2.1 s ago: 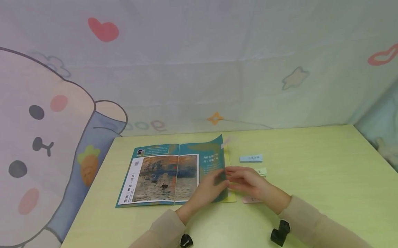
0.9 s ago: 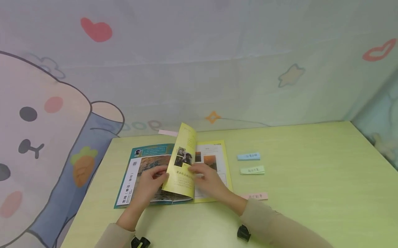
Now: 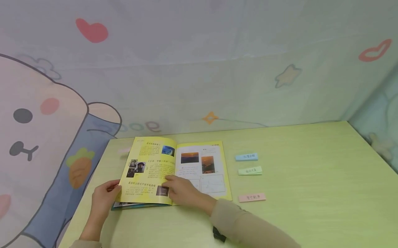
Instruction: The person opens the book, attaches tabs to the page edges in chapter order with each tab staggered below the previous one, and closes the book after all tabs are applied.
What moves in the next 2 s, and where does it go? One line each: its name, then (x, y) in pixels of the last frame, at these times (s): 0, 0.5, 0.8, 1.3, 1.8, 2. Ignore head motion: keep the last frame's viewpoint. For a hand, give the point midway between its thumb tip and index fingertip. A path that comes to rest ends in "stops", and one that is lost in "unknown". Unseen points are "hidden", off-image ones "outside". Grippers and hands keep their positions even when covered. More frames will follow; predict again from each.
left hand: (124, 180) (123, 186) (123, 188) (166, 169) (176, 162) (176, 162)
right hand: (167, 183) (165, 188) stops

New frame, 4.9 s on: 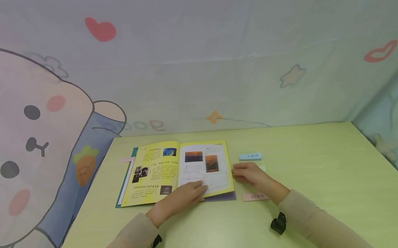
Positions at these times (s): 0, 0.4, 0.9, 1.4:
left hand: (205, 188) (205, 189) (210, 170) (202, 153)
right hand: (230, 166) (229, 164) (217, 160) (201, 158)

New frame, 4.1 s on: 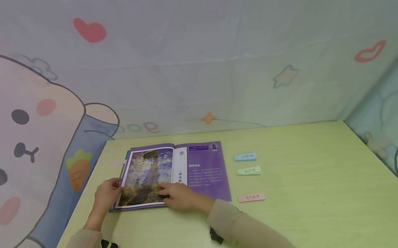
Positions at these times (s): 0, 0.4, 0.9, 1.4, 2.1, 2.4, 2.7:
left hand: (125, 180) (127, 180) (165, 161) (175, 162) stops

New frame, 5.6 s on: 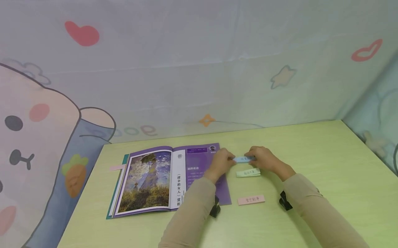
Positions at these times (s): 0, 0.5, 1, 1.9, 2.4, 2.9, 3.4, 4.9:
pad of blue sticky tabs: (243, 159) (243, 160) (242, 159) (242, 160) (241, 167) (241, 177) (241, 185) (242, 181)
left hand: (232, 157) (232, 159) (230, 158) (230, 160) (228, 167) (229, 177) (227, 184) (229, 180)
right hand: (243, 158) (243, 159) (241, 157) (242, 159) (242, 165) (242, 175) (242, 182) (242, 177)

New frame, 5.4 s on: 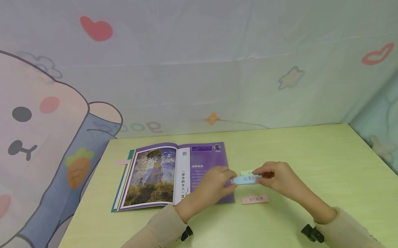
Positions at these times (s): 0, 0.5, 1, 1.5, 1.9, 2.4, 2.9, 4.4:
pad of blue sticky tabs: (247, 180) (247, 180) (245, 179) (244, 178) (245, 178) (245, 178) (244, 179) (255, 187)
left hand: (234, 178) (234, 177) (233, 178) (232, 176) (233, 176) (233, 176) (232, 176) (243, 184)
right hand: (250, 175) (251, 174) (250, 175) (249, 173) (250, 173) (249, 175) (250, 175) (256, 165)

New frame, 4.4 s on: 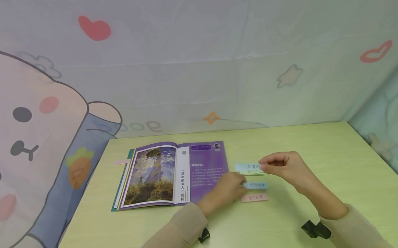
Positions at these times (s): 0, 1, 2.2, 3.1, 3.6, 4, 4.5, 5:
single blue handwritten sticky tab: (249, 167) (247, 164) (235, 158) stops
left hand: (242, 182) (223, 164) (223, 164) (225, 169) (225, 169) (227, 169) (227, 168) (220, 168)
right hand: (255, 163) (252, 159) (234, 153) (235, 157) stops

